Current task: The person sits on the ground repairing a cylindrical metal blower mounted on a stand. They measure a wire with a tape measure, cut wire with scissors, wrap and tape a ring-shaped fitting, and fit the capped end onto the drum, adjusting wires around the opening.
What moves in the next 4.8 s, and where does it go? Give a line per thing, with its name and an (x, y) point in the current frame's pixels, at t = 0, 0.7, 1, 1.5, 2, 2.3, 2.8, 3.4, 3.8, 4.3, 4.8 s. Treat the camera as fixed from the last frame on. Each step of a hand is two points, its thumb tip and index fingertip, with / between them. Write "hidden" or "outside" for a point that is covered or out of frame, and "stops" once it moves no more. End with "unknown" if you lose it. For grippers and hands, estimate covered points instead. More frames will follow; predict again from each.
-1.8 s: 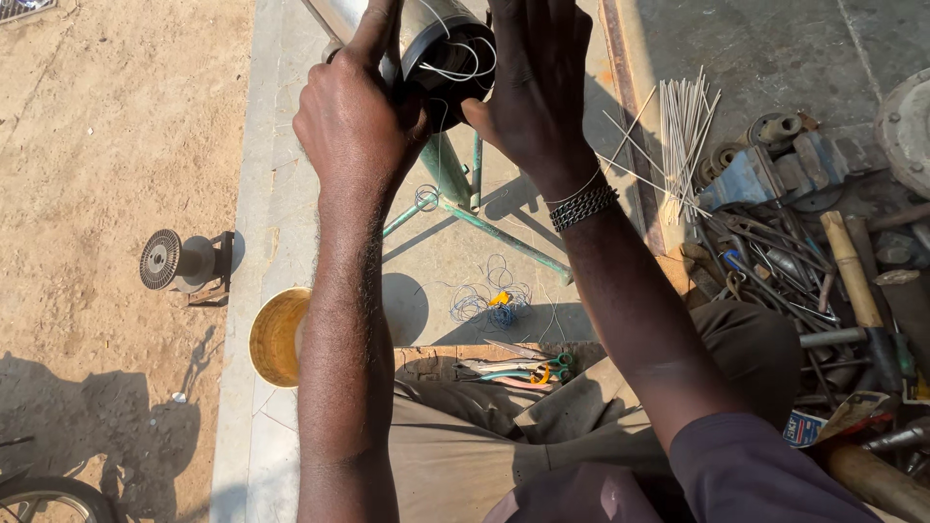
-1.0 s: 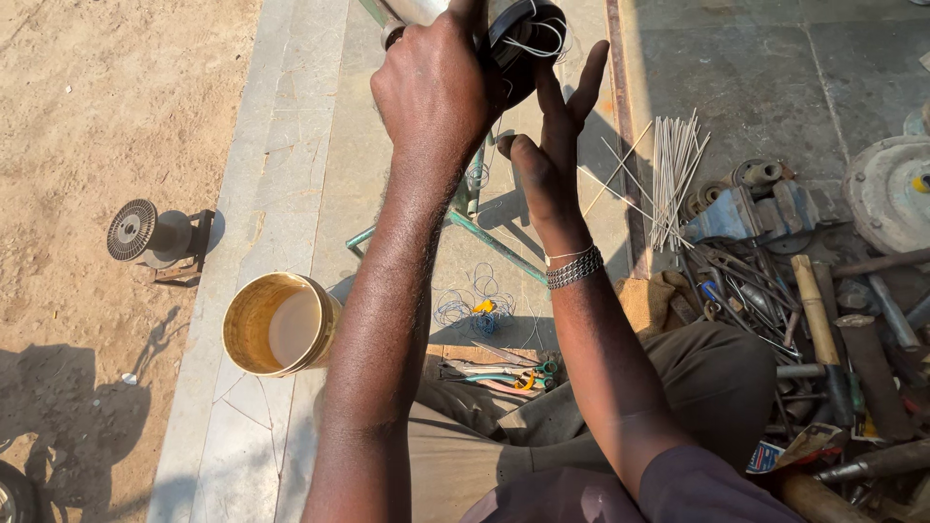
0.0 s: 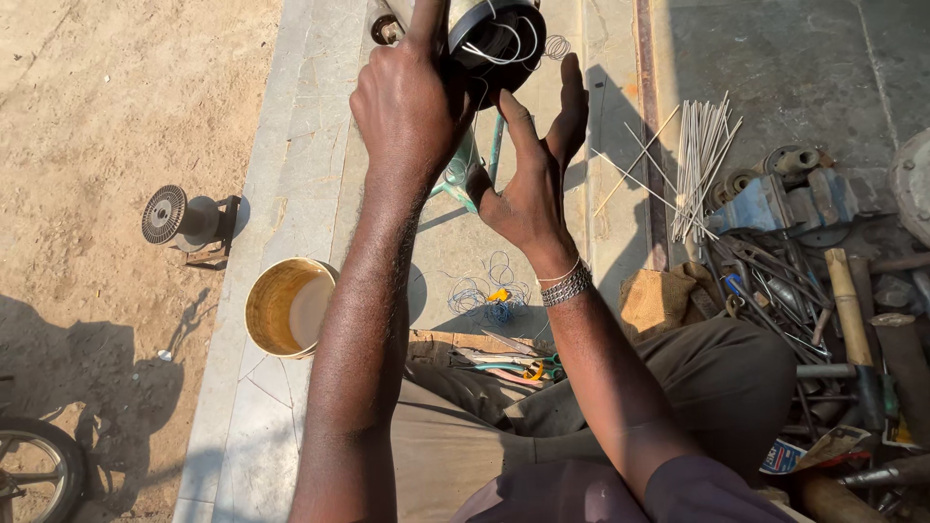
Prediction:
steel cylindrical drum: (468, 12) (457, 11) outside outside outside outside outside outside outside outside outside
black ring-shaped end cap: (497, 49) (473, 61) (468, 63) (413, 78) (408, 74) (378, 73) (375, 77) (364, 68) (363, 71) (347, 74) (362, 65)
white lead wires: (498, 48) (473, 64) (472, 63) (381, 101) (386, 110) (369, 116) (379, 126) (347, 115) (337, 113) (363, 103) (391, 101)
left hand: (455, 70)/outside (432, 91)/outside (424, 92)/outside (419, 102)/(345, 51) (427, 94)/(409, 74) (400, 100)/(399, 90) (399, 136)/(373, 128) (358, 119)/(320, 102) (348, 95)/(329, 97) (331, 84)/(301, 71) (347, 58)/(309, 16)
right hand: (469, 159)/(498, 93) (507, 144)/(500, 87) (495, 95)/(517, 55) (468, 72)/outside (440, 83)/outside (421, 83)/outside (427, 59)/outside (420, 59)/outside (415, 56)/outside (389, 60)/outside (395, 51)/outside

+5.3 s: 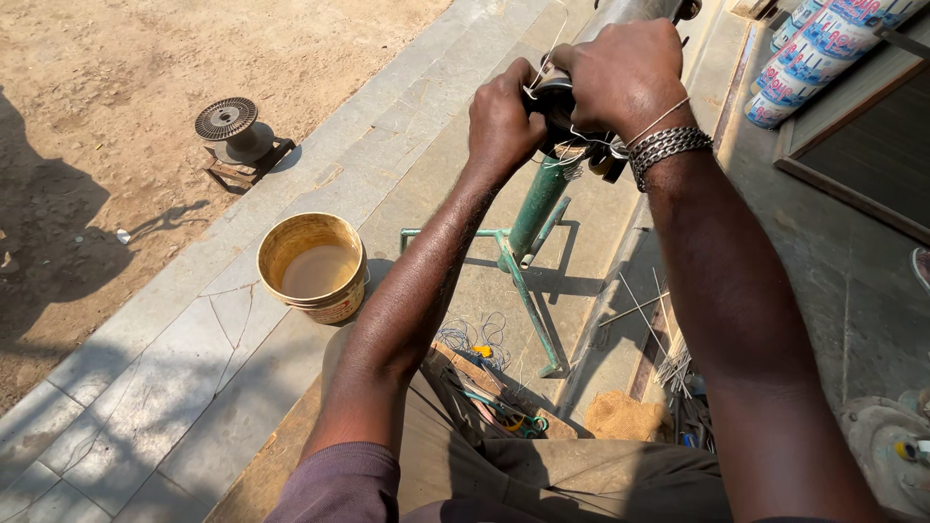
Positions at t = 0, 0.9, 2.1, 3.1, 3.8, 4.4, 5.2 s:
steel cylindrical drum: (622, 20) (647, 11) (629, 20) (628, 25) (609, 38) (612, 62) (610, 56)
black ring-shaped end cap: (557, 113) (544, 121) (548, 108) (550, 116) (578, 122) stops
white lead wires: (571, 151) (571, 151) (580, 142) (550, 148) (563, 146) (557, 144) (554, 139)
left hand: (543, 108)/(529, 87) (530, 138)/(534, 78) (585, 173)/(536, 112) (555, 149)/(546, 157) (570, 139)/(544, 97) (572, 149)/(546, 88) (571, 151)/(548, 105)
right hand: (578, 108)/(563, 58) (557, 102)/(553, 74) (566, 93)/(552, 52) (577, 94)/(555, 53) (602, 101)/(579, 51) (620, 132)/(626, 63) (618, 136)/(630, 62)

